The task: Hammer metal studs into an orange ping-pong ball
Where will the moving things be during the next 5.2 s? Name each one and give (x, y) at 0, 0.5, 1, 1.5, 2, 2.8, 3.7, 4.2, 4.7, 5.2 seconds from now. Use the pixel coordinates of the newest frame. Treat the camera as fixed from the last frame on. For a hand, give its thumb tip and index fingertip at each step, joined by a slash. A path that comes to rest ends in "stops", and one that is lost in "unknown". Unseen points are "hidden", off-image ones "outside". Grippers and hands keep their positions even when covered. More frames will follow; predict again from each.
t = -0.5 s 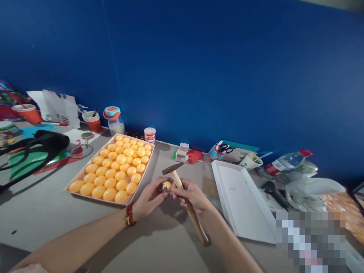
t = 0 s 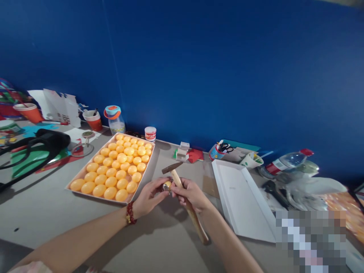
wooden-handled hammer: (185, 198) (185, 198) (185, 198) (184, 197) (185, 196) (185, 196) (185, 195) (193, 189) stops
orange ping-pong ball with metal studs: (167, 187) (166, 187) (166, 187) (166, 187) (166, 186) (166, 186) (167, 185) (162, 179) stops
left hand: (167, 192)/(171, 180) (167, 191)/(170, 181) (167, 192)/(170, 181) (167, 192)/(170, 181) (166, 192)/(170, 182) (167, 192)/(170, 182) (169, 191)/(172, 180) (162, 182)/(165, 173) stops
right hand: (171, 186)/(172, 186) (171, 187)/(171, 187) (170, 187)/(172, 188) (170, 187)/(172, 188) (170, 188)/(172, 188) (170, 187)/(171, 188) (171, 186)/(174, 185) (183, 184)/(185, 192) (181, 185)/(184, 194) (182, 185)/(185, 195)

